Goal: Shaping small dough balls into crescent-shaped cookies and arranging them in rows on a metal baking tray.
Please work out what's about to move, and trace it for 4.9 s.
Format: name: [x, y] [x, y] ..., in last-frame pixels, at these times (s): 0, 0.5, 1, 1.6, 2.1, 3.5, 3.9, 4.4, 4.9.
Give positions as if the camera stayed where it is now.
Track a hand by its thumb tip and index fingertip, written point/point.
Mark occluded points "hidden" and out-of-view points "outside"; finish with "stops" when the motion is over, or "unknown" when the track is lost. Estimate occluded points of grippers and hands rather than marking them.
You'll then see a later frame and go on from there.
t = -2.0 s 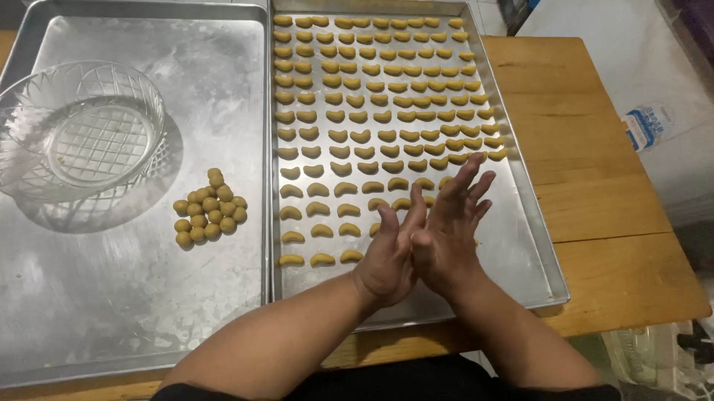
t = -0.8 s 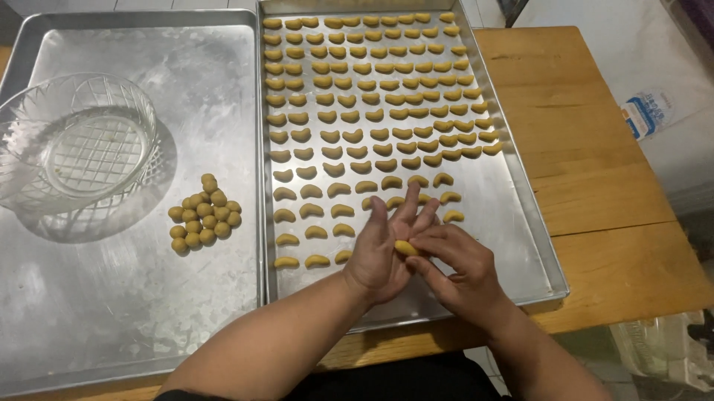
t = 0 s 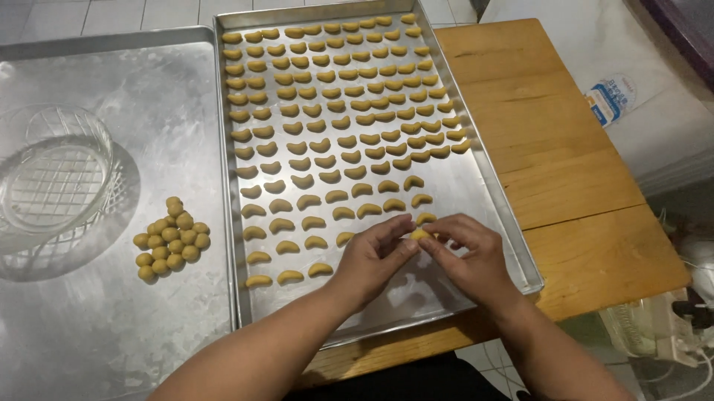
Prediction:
yellow dough piece: [419, 235] [435, 175] stops
left hand: [419, 247]/[409, 214] [405, 238]/[401, 214] [379, 220]/[380, 204] [113, 250]/[119, 236] [77, 264]/[82, 242] [288, 229]/[326, 202] [289, 255]/[368, 198] [278, 259]/[349, 202] [278, 241]/[363, 196]
right hand: [419, 240]/[421, 228] [440, 177]/[441, 170] [440, 184]/[441, 169] [358, 213]/[355, 181] [205, 207]/[176, 196] [316, 361]/[305, 268] [324, 326]/[339, 215] [338, 289]/[363, 186] [323, 342]/[326, 232]

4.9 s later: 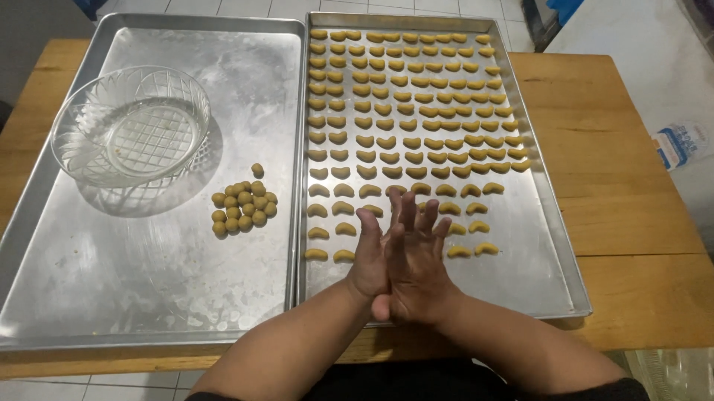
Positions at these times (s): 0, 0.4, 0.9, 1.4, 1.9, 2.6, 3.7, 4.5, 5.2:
yellow dough piece: hidden [398, 251] [420, 262] [466, 249] [522, 192] [522, 192] hidden [535, 192] [535, 192]
left hand: [357, 212]/[436, 186] [336, 198]/[427, 182] [403, 199]/[424, 181] [461, 210]/[454, 197] [465, 227]/[463, 211] [467, 229]/[465, 211] [464, 232]/[464, 216] [463, 232]/[465, 222] [464, 232]/[464, 222]
right hand: [378, 313]/[401, 211] [444, 251]/[436, 175] [423, 267]/[416, 254] [467, 248]/[469, 235] [520, 194]/[529, 185] [523, 193]/[529, 185] [500, 204]/[502, 183] [466, 197]/[472, 191] [491, 199]/[496, 186]

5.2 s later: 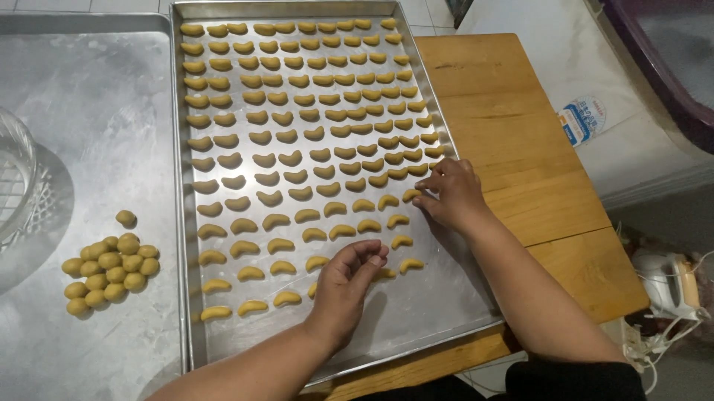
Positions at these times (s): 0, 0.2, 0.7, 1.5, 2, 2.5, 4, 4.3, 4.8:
yellow dough piece: [126, 218] [126, 218] [126, 218] [126, 218] [154, 254] [196, 309] hidden hidden [330, 276]
left hand: [379, 259]/[381, 244] [380, 260]/[383, 244] [335, 233]/[339, 213] outside outside [94, 255]/[179, 243] [275, 245]/[347, 196] [274, 237]/[347, 191] [259, 224]/[339, 191]
right hand: [414, 200]/[419, 186] [411, 198]/[416, 186] [451, 169]/[453, 152] [182, 258]/[169, 246] [156, 223]/[146, 212] [175, 307]/[139, 220] [311, 342]/[341, 223] [331, 295]/[365, 190] [334, 284]/[341, 241]

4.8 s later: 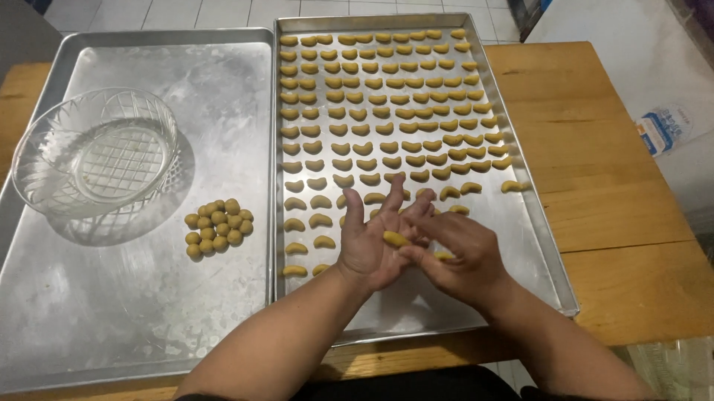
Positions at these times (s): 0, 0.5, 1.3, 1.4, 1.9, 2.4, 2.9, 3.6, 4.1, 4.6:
yellow dough piece: [395, 238] [419, 252] [491, 190] [488, 189] [489, 186] [492, 186] stops
left hand: [335, 193]/[403, 173] [412, 206]/[416, 180] [409, 215]/[405, 190] [409, 216]/[405, 190] [408, 211]/[402, 188] [256, 189]/[265, 175] [148, 205]/[154, 193] [195, 197]/[221, 181] [267, 196]/[329, 199] [381, 233]/[436, 173]
right hand: [395, 251]/[405, 212] [415, 256]/[412, 244] [496, 192]/[500, 184] [495, 192]/[498, 184] [495, 192]/[502, 174] [433, 188]/[436, 163] [261, 218]/[253, 203] [242, 231]/[240, 219] [316, 327]/[297, 228] [415, 251]/[457, 161]

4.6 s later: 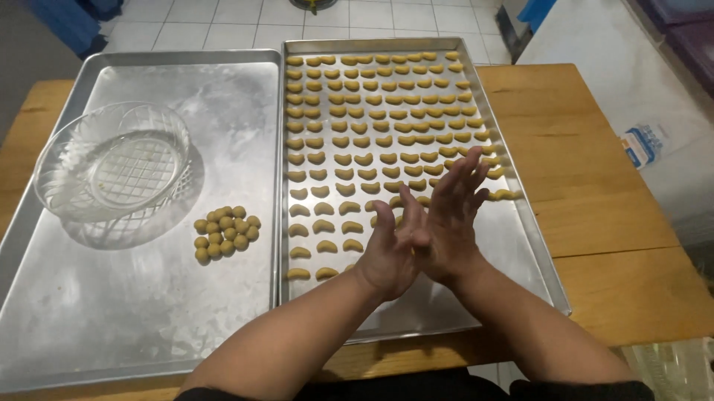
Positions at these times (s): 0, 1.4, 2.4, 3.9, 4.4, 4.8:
yellow dough piece: hidden hidden [395, 246] [471, 217] stops
left hand: [375, 234]/[427, 179] [363, 204]/[429, 178] [347, 199]/[406, 187] [378, 203]/[380, 185] [217, 185]/[221, 170] [154, 192]/[160, 181]
right hand: [408, 251]/[446, 168] [392, 239]/[431, 166] [413, 238]/[422, 183] [474, 218]/[478, 210] [396, 223]/[396, 204] [270, 225]/[261, 217]

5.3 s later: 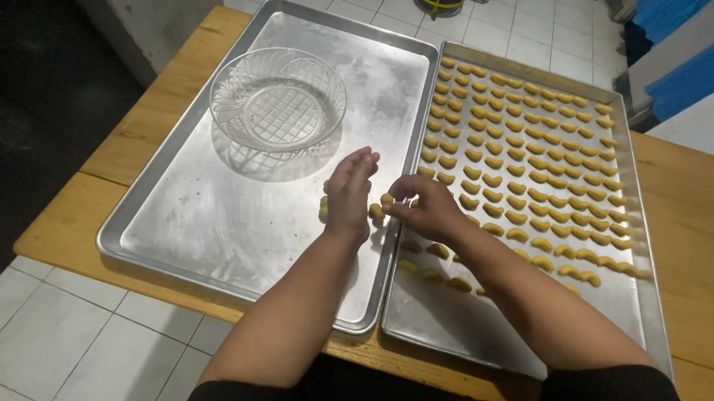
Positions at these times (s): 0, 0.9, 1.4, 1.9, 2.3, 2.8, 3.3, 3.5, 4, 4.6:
yellow dough piece: [387, 200] hidden hidden hidden hidden [548, 283] [600, 312] [607, 302] [619, 286] [631, 288]
left hand: [368, 157]/[368, 150] [496, 292]/[557, 228] [549, 252]/[589, 226] [528, 239]/[582, 231] [533, 229]/[616, 233] [498, 222]/[564, 227] [625, 269]/[591, 241] [619, 282]/[586, 251] [605, 286]/[578, 255] [562, 250]/[560, 232]
right hand: [384, 210]/[390, 198] [510, 331]/[549, 235] [556, 306]/[610, 231] [544, 310]/[605, 239] [527, 312]/[578, 240] [551, 291]/[573, 263] [589, 313]/[586, 300] [595, 316]/[593, 304] [621, 291]/[627, 283] [605, 281]/[620, 258]

